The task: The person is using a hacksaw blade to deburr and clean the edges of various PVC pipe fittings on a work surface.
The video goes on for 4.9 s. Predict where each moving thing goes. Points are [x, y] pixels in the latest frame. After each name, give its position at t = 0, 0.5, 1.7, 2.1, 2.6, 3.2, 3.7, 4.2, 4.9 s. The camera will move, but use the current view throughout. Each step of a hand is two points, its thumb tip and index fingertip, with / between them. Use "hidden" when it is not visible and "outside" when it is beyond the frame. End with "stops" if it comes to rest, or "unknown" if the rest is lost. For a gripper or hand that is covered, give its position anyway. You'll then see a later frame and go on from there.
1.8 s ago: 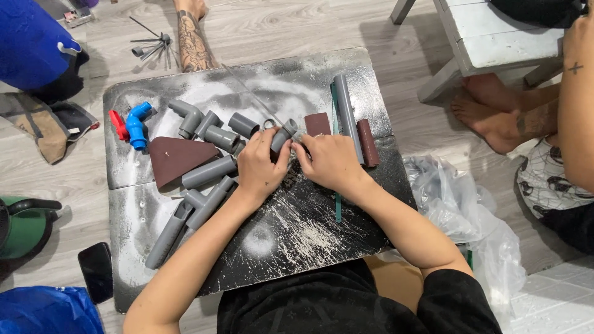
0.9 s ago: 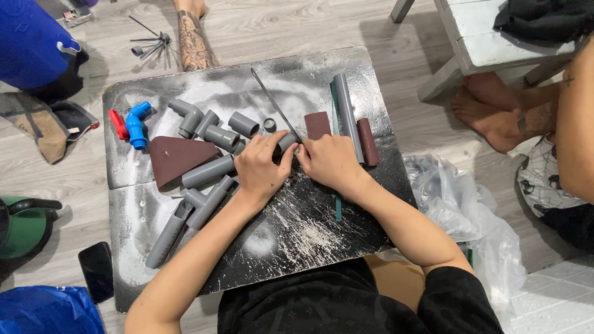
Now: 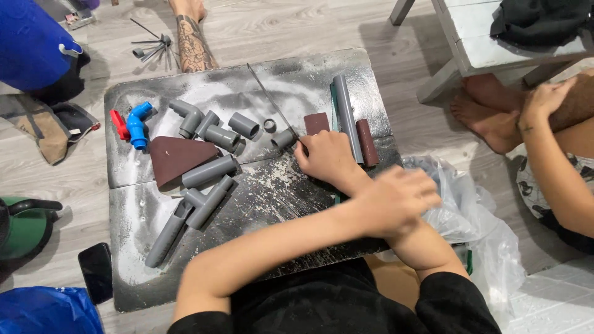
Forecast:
dark metal hacksaw blade: [276, 107] [271, 110] [272, 106] [269, 101] [260, 93] [276, 114] [287, 97] [278, 98] [273, 98]
left hand: [416, 209]/[435, 198] [507, 290]/[481, 274] [483, 275]/[473, 272] [462, 267]/[451, 263] [447, 288]/[495, 270] [408, 251]/[430, 238] [288, 146]/[293, 160] [272, 142]/[251, 121] [286, 137]/[276, 126]

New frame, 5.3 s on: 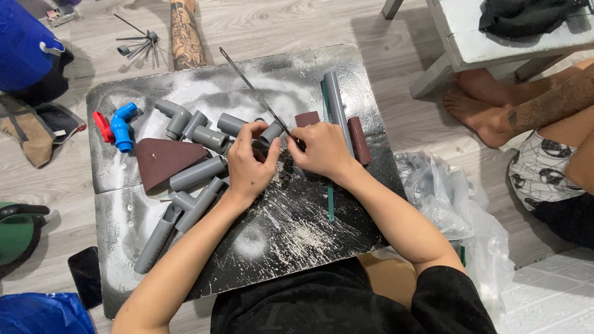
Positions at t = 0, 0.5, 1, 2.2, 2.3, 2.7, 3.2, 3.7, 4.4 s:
dark metal hacksaw blade: [261, 97] [257, 95] [258, 92] [233, 83] [236, 80] [236, 77] [244, 72] [244, 77] [239, 81]
short grey PVC pipe piece: [271, 133] [272, 132] [272, 134] [247, 120] [249, 119] [252, 119] [258, 113] [259, 117] [260, 120]
left hand: [276, 138]/[265, 127] [276, 137]/[265, 125] [276, 140]/[264, 130] [257, 119]/[241, 115] [260, 118]/[244, 115] [263, 117]/[248, 114] [268, 111]/[250, 107] [267, 114]/[251, 108] [264, 116]/[242, 98]
right hand: [292, 138]/[306, 151] [290, 137]/[301, 148] [286, 135]/[288, 116] [280, 140]/[290, 152] [279, 141]/[291, 155] [283, 137]/[296, 156] [282, 137]/[294, 155] [283, 138]/[297, 153] [287, 141]/[296, 152]

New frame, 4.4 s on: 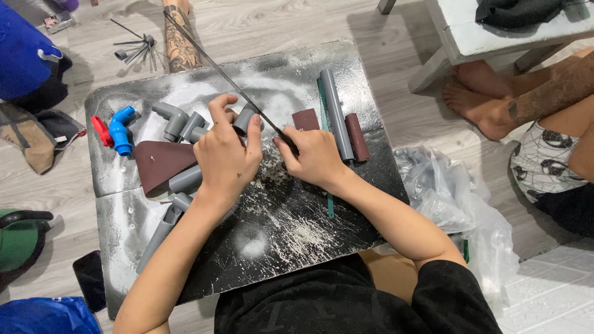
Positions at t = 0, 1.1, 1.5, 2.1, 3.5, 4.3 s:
dark metal hacksaw blade: [230, 82] [218, 91] [273, 119] [245, 82] [303, 59] [252, 55]
short grey PVC pipe piece: [244, 120] [246, 120] [255, 112] [252, 108] [266, 117] [293, 174]
left hand: [255, 116]/[232, 99] [262, 125]/[255, 113] [258, 118]/[263, 117] [251, 114]/[250, 103] [267, 126]/[265, 106] [304, 171]/[297, 160]
right hand: [280, 140]/[290, 151] [272, 147]/[282, 149] [277, 134]/[279, 143] [285, 126]/[282, 152] [318, 103]/[311, 129] [291, 119]/[302, 129]

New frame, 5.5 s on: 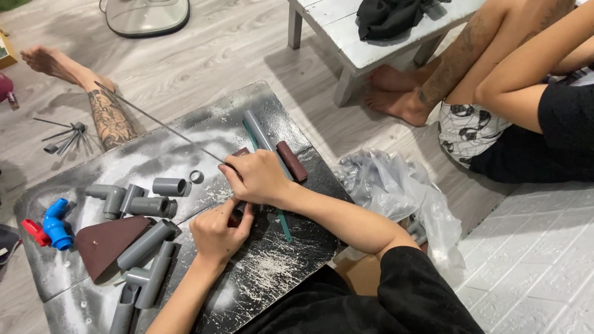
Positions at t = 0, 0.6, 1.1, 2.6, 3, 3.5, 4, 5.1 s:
dark metal hacksaw blade: [172, 130] [173, 136] [180, 133] [170, 145] [167, 161] [173, 159] [170, 164] [161, 171]
short grey PVC pipe piece: [237, 213] [237, 209] [234, 204] [195, 189] [174, 183] [177, 181] [174, 184] [155, 185]
left hand: [246, 203]/[240, 207] [247, 201]/[236, 205] [241, 204]/[232, 185] [206, 191]/[189, 191] [183, 185]/[165, 185] [186, 179]/[167, 183] [186, 177]/[165, 177] [162, 180]/[153, 174]
right hand: [223, 168]/[235, 175] [223, 171]/[235, 176] [230, 169]/[233, 170] [220, 175]/[224, 172] [222, 184]/[227, 185] [224, 190]/[229, 191] [226, 192]/[230, 192] [221, 198]/[224, 197]

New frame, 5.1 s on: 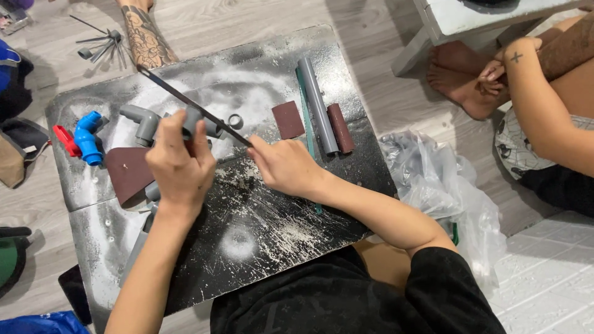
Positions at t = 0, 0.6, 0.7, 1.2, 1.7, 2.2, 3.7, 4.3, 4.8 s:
dark metal hacksaw blade: [197, 108] [198, 113] [212, 111] [209, 103] [188, 117] [202, 110] [205, 126] [231, 136] [249, 124]
short grey PVC pipe piece: [190, 122] [186, 128] [220, 137] [234, 140] [178, 129] [198, 125] [204, 144] [216, 143] [232, 131]
left hand: [199, 118]/[190, 108] [192, 121]/[188, 113] [226, 135]/[219, 128] [242, 140]/[232, 132] [190, 125]/[174, 118] [205, 130]/[190, 121] [232, 154]/[193, 133] [248, 168]/[205, 145] [251, 154]/[226, 131]
right hand: [253, 152]/[256, 151] [256, 152]/[252, 152] [258, 150]/[250, 148] [262, 145]/[254, 141] [255, 154]/[247, 146] [257, 151]/[259, 155] [259, 151]/[260, 151] [267, 140]/[272, 140] [281, 135]/[291, 138]

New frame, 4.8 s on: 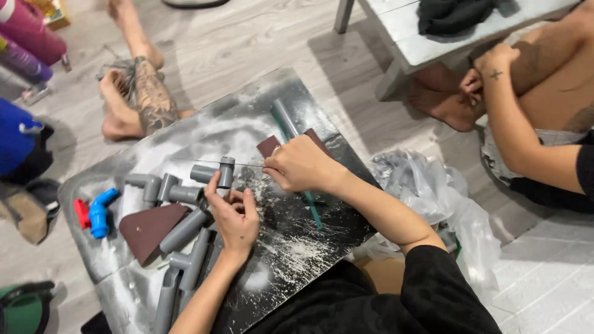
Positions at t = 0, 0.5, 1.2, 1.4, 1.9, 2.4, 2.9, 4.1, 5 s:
dark metal hacksaw blade: [239, 164] [257, 150] [263, 152] [261, 155] [257, 161] [251, 151] [245, 140] stops
short grey PVC pipe piece: [226, 173] [254, 163] [257, 162] [257, 168] [254, 168] [254, 169] [258, 178] stops
left hand: [246, 190]/[220, 173] [258, 166]/[249, 158] [258, 172]/[252, 158] [261, 178]/[253, 161] [257, 176]/[250, 163] [256, 178]/[245, 158] [262, 177]/[254, 163] [265, 176]/[256, 165] [265, 173]/[255, 167]
right hand: [270, 169]/[280, 171] [277, 182]/[296, 180] [268, 145]/[278, 156] [262, 149]/[259, 150] [257, 155]/[255, 156] [266, 169]/[240, 146] [250, 167]/[243, 160] [253, 162]/[246, 151] [252, 163]/[245, 151]

